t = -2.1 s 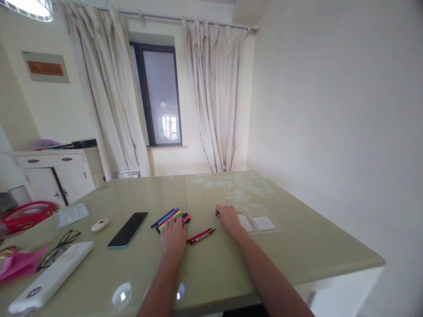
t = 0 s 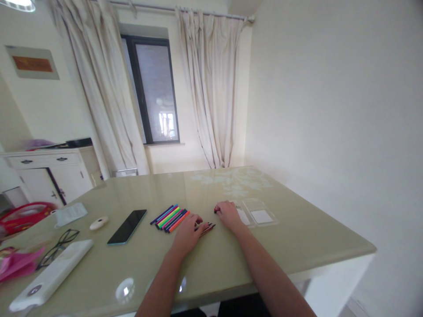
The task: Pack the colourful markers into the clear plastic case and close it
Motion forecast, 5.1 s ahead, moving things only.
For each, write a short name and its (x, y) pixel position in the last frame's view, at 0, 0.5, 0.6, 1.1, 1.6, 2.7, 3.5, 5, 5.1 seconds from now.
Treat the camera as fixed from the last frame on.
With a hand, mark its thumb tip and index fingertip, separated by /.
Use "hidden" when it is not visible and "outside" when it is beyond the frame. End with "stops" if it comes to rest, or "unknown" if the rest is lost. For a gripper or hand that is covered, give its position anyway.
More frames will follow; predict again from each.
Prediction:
orange marker: (178, 223) (185, 219) (189, 217) (191, 218) (191, 230) stops
dark blue marker: (176, 222) hidden hidden hidden (181, 214) (186, 217) (188, 227) stops
dark green marker: (174, 220) hidden hidden hidden hidden hidden (184, 215) (185, 226) (185, 226)
pink marker: (172, 219) (172, 219) (172, 219) (172, 219) hidden hidden hidden (179, 219) (182, 215)
orange marker cap: (187, 214) (190, 215) (193, 212) (207, 212) (210, 206) stops
dark blue marker cap: hidden hidden hidden hidden (185, 211) (214, 201) hidden hidden hidden
left hand: (205, 222)/(202, 224) (183, 220)/(182, 221) (187, 217)/(186, 218) (198, 217)/(192, 222) (183, 216)/(184, 218) (183, 214)/(184, 217) (181, 217)/(180, 217) (174, 219)/(173, 220) (178, 216)/(177, 217)
right hand: (219, 211)/(216, 212) (220, 211)/(215, 209) (217, 209)/(212, 205) (206, 211)/(202, 211) (211, 206)/(210, 209) (215, 202)/(211, 202) (205, 210)/(205, 208) (212, 210)/(210, 211) (210, 208)/(209, 208)

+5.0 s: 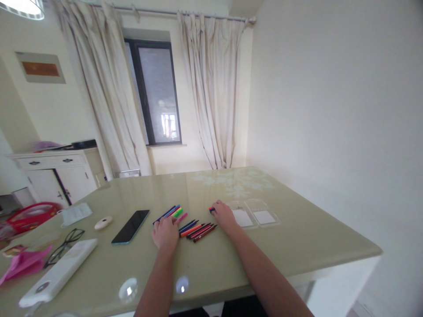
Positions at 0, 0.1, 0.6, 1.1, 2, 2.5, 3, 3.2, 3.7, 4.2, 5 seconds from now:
pink marker: (181, 218) (184, 215) (202, 216) (202, 216) (186, 225) stops
green marker: (178, 213) (178, 213) (178, 213) (178, 213) (178, 213) (181, 217) (200, 215) (197, 218) (187, 215) (183, 214) (184, 224)
pink marker cap: (185, 215) (188, 211) (208, 213) (207, 214) (213, 211) stops
green marker cap: hidden hidden (181, 211) (181, 211) (181, 211) (182, 215) (203, 214) (202, 215) (213, 204) (219, 212) hidden
left hand: (177, 219)/(176, 220) (180, 216)/(180, 216) (201, 216)/(205, 217) (202, 217)/(207, 217) (176, 217)/(177, 214) (172, 221)/(172, 220) (198, 216)/(199, 215) (202, 217)/(197, 222) (195, 215)/(186, 220) (179, 218)/(180, 216) (170, 220)/(171, 220)
right hand: (214, 210)/(212, 211) (212, 208)/(211, 208) (207, 211)/(205, 213) (208, 211)/(207, 212) (214, 214)/(215, 215) (214, 208)/(212, 209) (203, 214)/(200, 214) (203, 216)/(198, 215) (214, 205)/(209, 205) (219, 212)/(218, 212) (219, 210)/(219, 211)

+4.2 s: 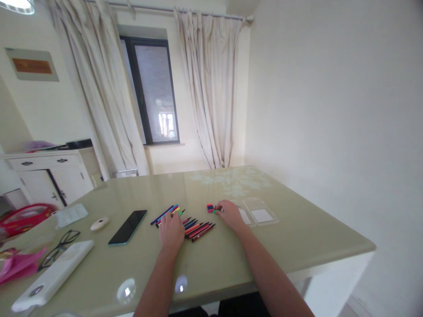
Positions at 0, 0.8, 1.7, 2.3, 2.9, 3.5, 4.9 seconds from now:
green marker: (181, 214) (180, 225) stops
yellow marker: (176, 210) (177, 217) (188, 216) (179, 223) stops
magenta marker: (168, 215) (168, 215) (168, 215) (173, 212) (189, 211) (176, 214) hidden
light blue marker: (171, 210) (171, 210) (171, 210) (171, 210) (171, 210) (171, 210) (196, 213)
yellow marker cap: (178, 212) (180, 214) (208, 207) (210, 212) stops
magenta marker cap: hidden hidden (176, 208) (176, 209) (196, 207) (218, 206) hidden
light blue marker cap: hidden hidden hidden hidden (176, 206) (176, 206) (202, 213)
left hand: (177, 218)/(178, 217) (168, 221)/(168, 220) (194, 213)/(187, 221) (171, 214)/(170, 217) (183, 211)/(186, 212) (171, 215)/(172, 217) (192, 215)/(193, 215)
right hand: (217, 212)/(216, 211) (217, 209)/(217, 210) (209, 206)/(205, 207) (212, 211)/(211, 212) (203, 210)/(202, 201) (217, 207)/(215, 207) (202, 214)/(199, 212)

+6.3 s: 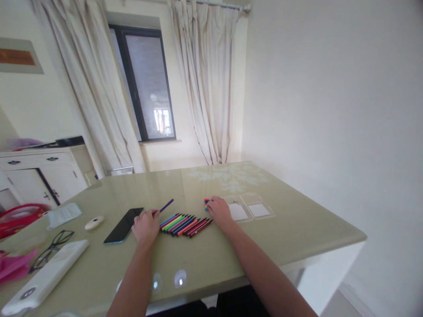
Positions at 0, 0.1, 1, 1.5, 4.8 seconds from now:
purple marker: (163, 208) (173, 205) (168, 211) (170, 215) (159, 219)
purple marker cap: (171, 202) (181, 199) (215, 201) (216, 210) (216, 211)
left hand: (157, 211)/(157, 213) (165, 208)/(167, 209) (168, 210)/(167, 214) (166, 215)/(164, 220) (199, 230)/(185, 216)
right hand: (207, 207)/(207, 209) (205, 206)/(204, 203) (215, 199)/(212, 200) (216, 211)/(214, 211) unknown

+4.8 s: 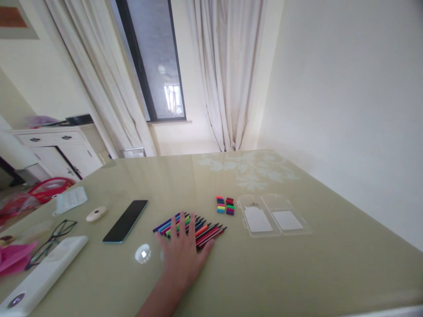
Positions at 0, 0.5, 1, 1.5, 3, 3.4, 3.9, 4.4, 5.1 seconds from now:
left hand: (209, 238)/(193, 216) (205, 231)/(192, 213) (202, 222)/(189, 206) (200, 218)/(190, 201) (203, 215)/(206, 211) (205, 217)/(204, 214) (203, 219)/(204, 213) (202, 215)/(203, 213) (203, 214)/(206, 211)

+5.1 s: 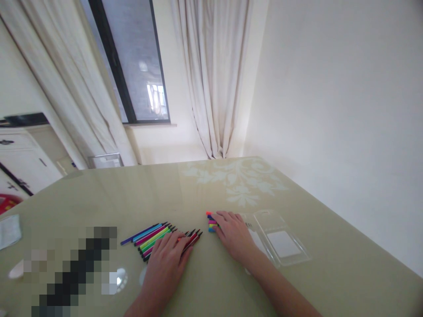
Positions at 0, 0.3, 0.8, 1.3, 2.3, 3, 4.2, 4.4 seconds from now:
brown marker: (193, 241) (193, 241) (195, 251) (190, 237) (189, 236) (191, 238) (210, 282) (209, 283)
brown marker cap: (221, 220) (221, 220) (222, 219) (214, 221) (212, 223) (209, 231) (227, 273) (227, 273)
left hand: (188, 246)/(191, 240) (189, 244)/(191, 241) (194, 251)/(190, 251) (189, 238)/(193, 234) (188, 239)/(193, 234) (190, 241)/(191, 237) (209, 285)/(210, 288) (201, 263)/(199, 263)
right hand: (215, 224)/(211, 216) (225, 218)/(223, 222) (225, 218)/(225, 221) (218, 222)/(214, 221) (217, 224)/(211, 224) (213, 229)/(211, 227) (222, 239)/(222, 241) (220, 241)/(219, 241)

